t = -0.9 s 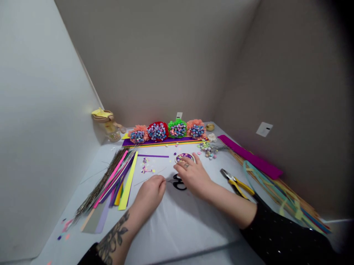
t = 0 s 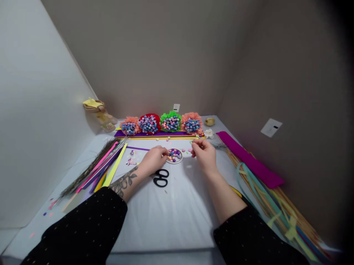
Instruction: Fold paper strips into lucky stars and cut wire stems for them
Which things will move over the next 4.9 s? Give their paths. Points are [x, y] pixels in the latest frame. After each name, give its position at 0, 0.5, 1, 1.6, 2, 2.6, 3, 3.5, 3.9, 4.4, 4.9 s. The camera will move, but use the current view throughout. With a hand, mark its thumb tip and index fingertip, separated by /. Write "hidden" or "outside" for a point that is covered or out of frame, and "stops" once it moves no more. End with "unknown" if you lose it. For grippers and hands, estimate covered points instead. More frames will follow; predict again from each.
small pink paper star: hidden hidden [160, 163] [158, 169] [159, 168] [159, 168] [159, 167] [160, 169] [159, 170] [159, 171] [159, 168]
thin wire stem: [191, 144] [192, 145] [166, 162] [163, 167] [162, 168] [162, 167] [162, 167] [162, 168] [162, 169] [162, 170] [163, 167]
left hand: [166, 156]/[169, 157] [172, 156]/[172, 157] [160, 162]/[161, 165] [158, 168]/[157, 167] [160, 169]/[163, 168] [163, 172]/[164, 170] [159, 168]/[158, 167] [159, 169]/[161, 168] [158, 168]/[160, 168] [157, 168]/[159, 170] [158, 169]/[162, 166]
right hand: [194, 144]/[193, 143] [193, 143]/[193, 142] [167, 165]/[168, 165] [163, 167]/[165, 168] [161, 167]/[163, 170] [165, 167]/[164, 170] [163, 167]/[162, 170] [164, 169]/[162, 172] [164, 169]/[163, 173] [163, 170]/[162, 174] [165, 167]/[164, 170]

